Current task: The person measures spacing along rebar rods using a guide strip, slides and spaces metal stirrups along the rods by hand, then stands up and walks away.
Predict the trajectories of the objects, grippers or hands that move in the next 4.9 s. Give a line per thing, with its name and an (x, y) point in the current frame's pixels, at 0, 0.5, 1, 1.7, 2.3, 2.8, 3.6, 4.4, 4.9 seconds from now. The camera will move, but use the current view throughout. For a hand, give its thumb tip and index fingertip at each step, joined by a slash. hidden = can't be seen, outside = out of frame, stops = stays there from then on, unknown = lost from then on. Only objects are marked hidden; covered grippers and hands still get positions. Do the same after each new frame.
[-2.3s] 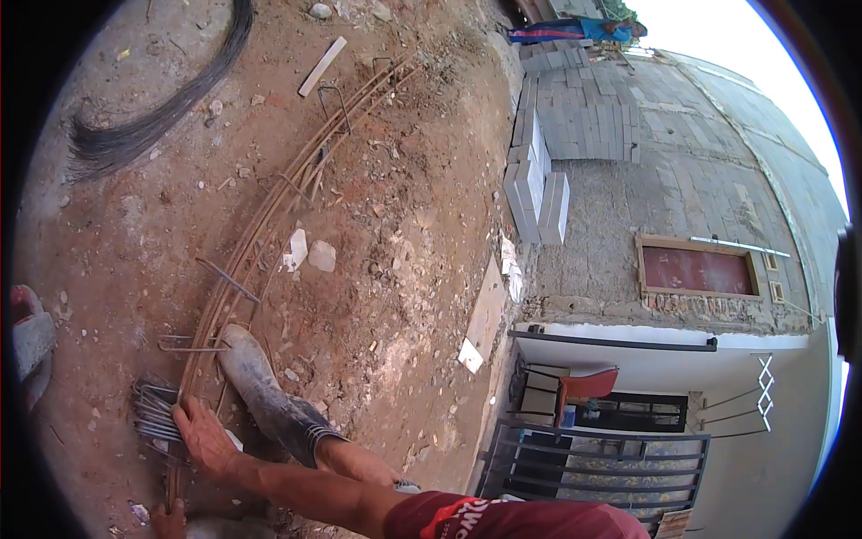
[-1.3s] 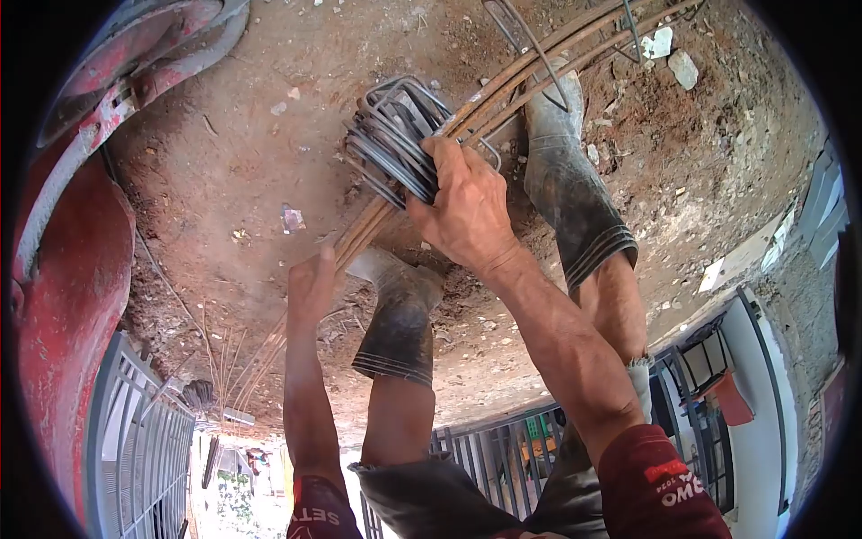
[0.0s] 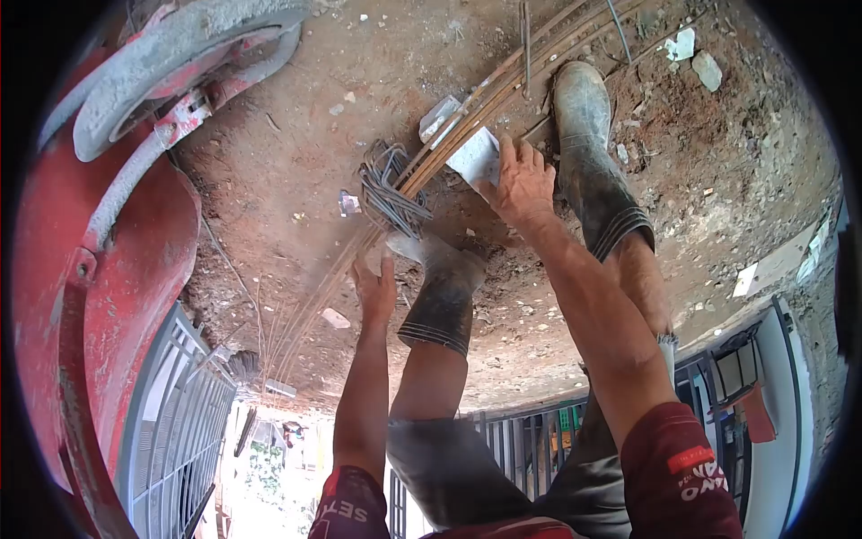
white rectangular block: (461, 141) (496, 167) stops
left hand: (388, 252)/(360, 244) (418, 445)/(401, 416) unknown
right hand: (483, 182)/(507, 139) (631, 306)/(623, 282) (748, 287)/(742, 272) unknown

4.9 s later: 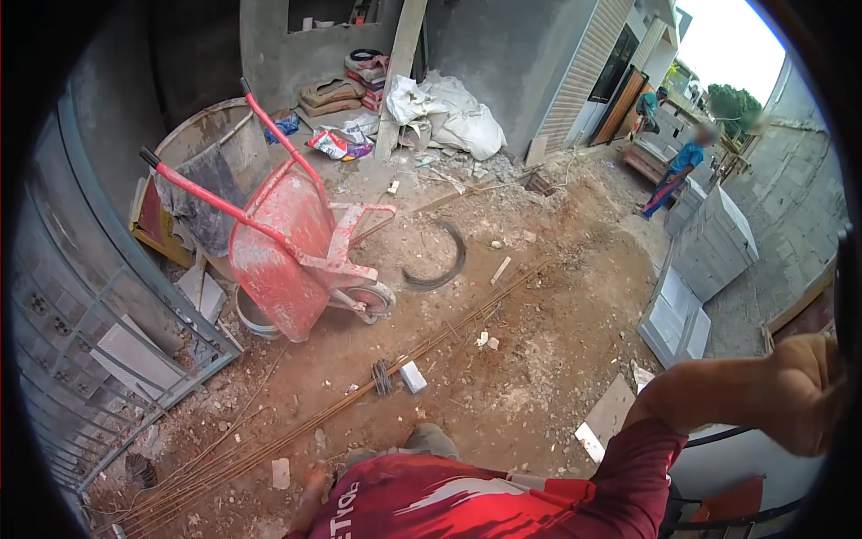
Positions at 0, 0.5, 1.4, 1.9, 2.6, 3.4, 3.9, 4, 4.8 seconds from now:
left hand: (322, 467)/(323, 470) (325, 501)/(325, 502) (266, 493)/(271, 494) (107, 525)/(87, 461) (142, 401)/(149, 315) (140, 307)/(167, 235) (322, 382)/(321, 385) (341, 417)/(340, 420) (349, 398)/(351, 407)

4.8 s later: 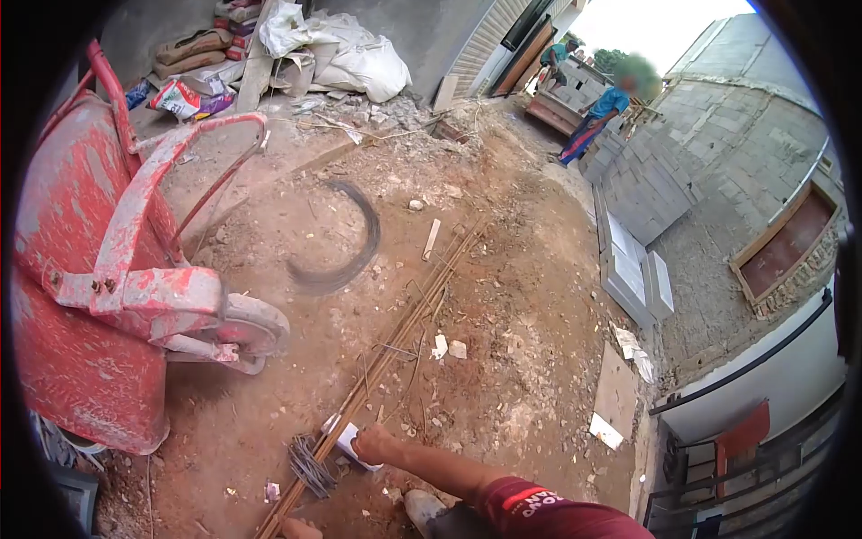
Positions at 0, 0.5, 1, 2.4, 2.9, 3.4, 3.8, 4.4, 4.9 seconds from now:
white rectangular block: (353, 442) (359, 446) (356, 443) (353, 442) (346, 436) (333, 436) (334, 433) (340, 437) (340, 437)
left hand: (275, 506)/(285, 514) (265, 493)/(272, 488) (264, 491)/(263, 481) (272, 491)/(274, 485) (271, 491)/(270, 485) (277, 498)/(285, 489) (300, 485)/(306, 485) (263, 532)/(272, 528) (310, 468)/(295, 464)
right hand: (367, 454)/(368, 449) (353, 440)/(351, 422) (363, 454)/(365, 439) (352, 447)/(355, 418) (365, 464)/(369, 432) (352, 461)/(356, 429) (340, 465)/(334, 449) (321, 480)/(323, 474) (323, 478)/(333, 473)

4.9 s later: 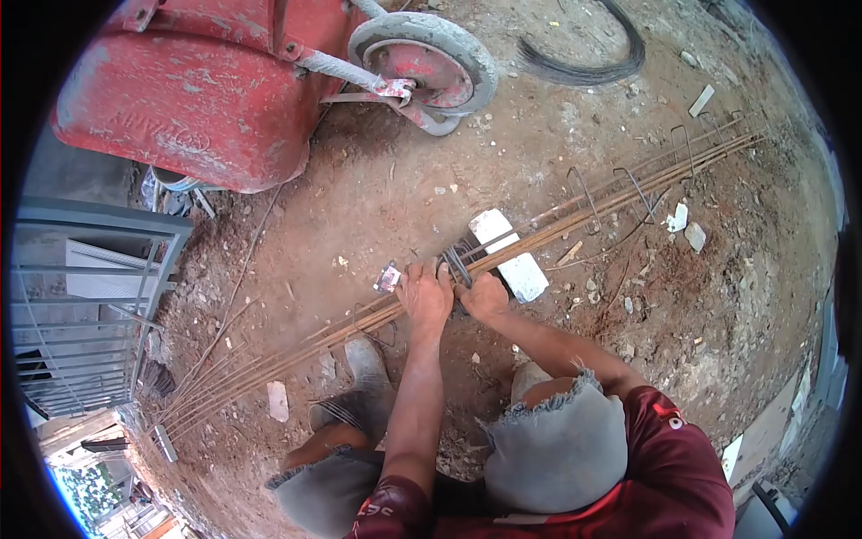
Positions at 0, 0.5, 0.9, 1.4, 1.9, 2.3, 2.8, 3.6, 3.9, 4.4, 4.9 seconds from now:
bunch of gray metal stirrups: (447, 272) (443, 264) (447, 259) (456, 256) (454, 260) (461, 257) (462, 262) (460, 260) (457, 260) (465, 260) (461, 253)
left hand: (444, 269)/(428, 256) (452, 295)/(440, 293) (465, 290)/(448, 282) (458, 287)/(424, 261) (462, 278)/(454, 270) (459, 261)/(463, 266) (453, 294)/(468, 298) (459, 296)/(465, 292) (469, 283)/(469, 277) (453, 269)/(463, 277) (448, 270)/(430, 266)
right hand: (454, 291)/(472, 291) (459, 287)/(473, 279) (464, 279)/(471, 264) (466, 275)/(476, 259) (460, 274)/(462, 263) (467, 267)/(469, 259) (463, 263)/(474, 252) (461, 259)/(474, 254) (462, 264)/(468, 258) (466, 255)/(482, 253) (475, 256)/(483, 254)

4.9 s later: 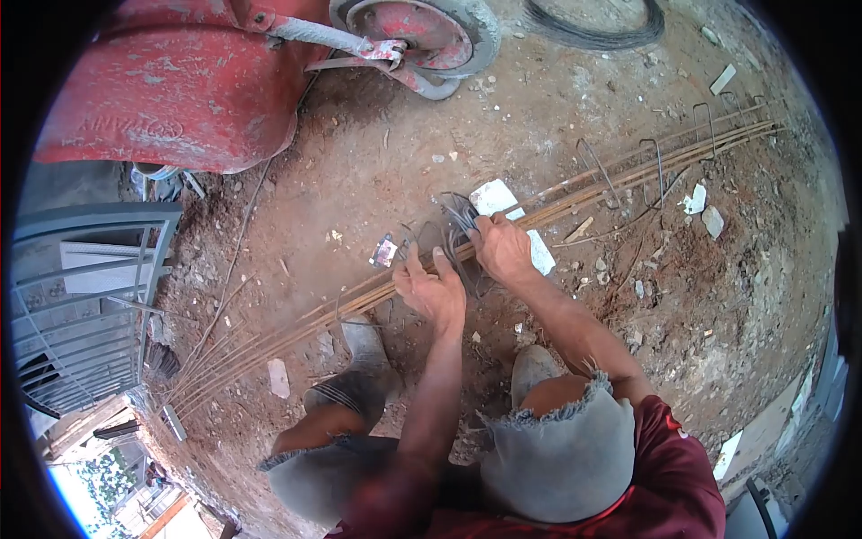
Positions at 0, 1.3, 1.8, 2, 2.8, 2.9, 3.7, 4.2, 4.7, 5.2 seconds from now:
bunch of gray metal stirrups: (461, 229) (465, 240) (467, 236) (465, 233) (459, 238) (458, 250) (468, 245) (475, 239) (472, 239) (469, 236)
small group of gray metal stirrups: (409, 253) (416, 268) (356, 301) stops
left hand: (445, 249)/(426, 244) (429, 274)/(436, 282) (343, 293)/(356, 304) (337, 297)/(338, 300) (443, 269)/(449, 265) (403, 279)/(413, 274) (419, 277)/(412, 277) (427, 279)/(427, 278) (462, 284)/(462, 289) (451, 277)/(435, 273)
right hand: (475, 232)/(485, 230) (474, 231)/(483, 223) (481, 232)/(489, 225) (478, 231)/(487, 224) (466, 265)/(481, 245) (465, 266)/(472, 259) (484, 246)/(476, 256) (479, 253)/(485, 254) (474, 275)/(477, 270) (463, 272)/(471, 271)

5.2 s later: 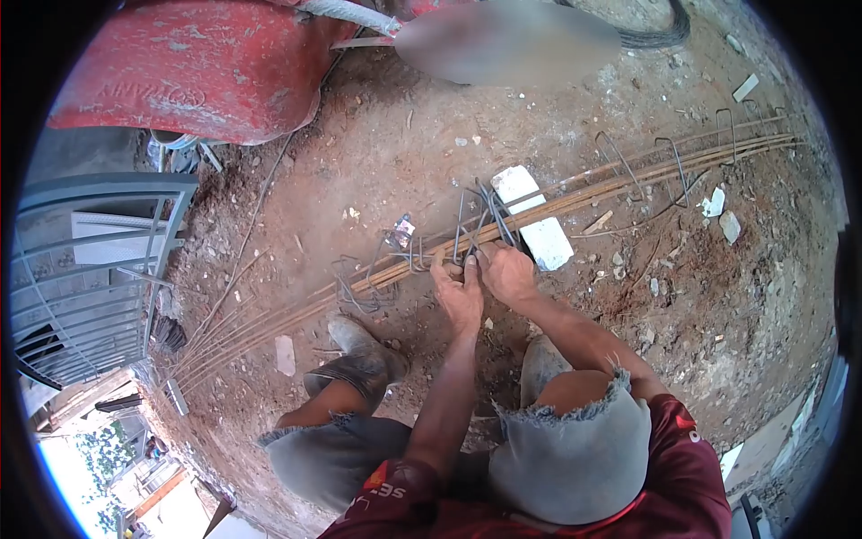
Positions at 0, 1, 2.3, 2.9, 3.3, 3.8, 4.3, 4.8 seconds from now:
small group of gray metal stirrups: (365, 288) (365, 288) (365, 288) (365, 288) (365, 288) (349, 286) stops
left hand: (469, 259)/(453, 254) (429, 266)/(432, 268) (414, 238)/(424, 244) (420, 252)/(426, 260) (415, 264)/(424, 268) (359, 299)/(364, 303) (395, 289)/(399, 297) (375, 278)/(372, 277)
right hand: (480, 255)/(488, 255) (481, 229)/(490, 229) (437, 266)/(446, 261) (450, 274)/(460, 271) (443, 245)/(455, 238) (447, 273)/(460, 258) (431, 259)/(437, 248) (417, 285)/(431, 280)

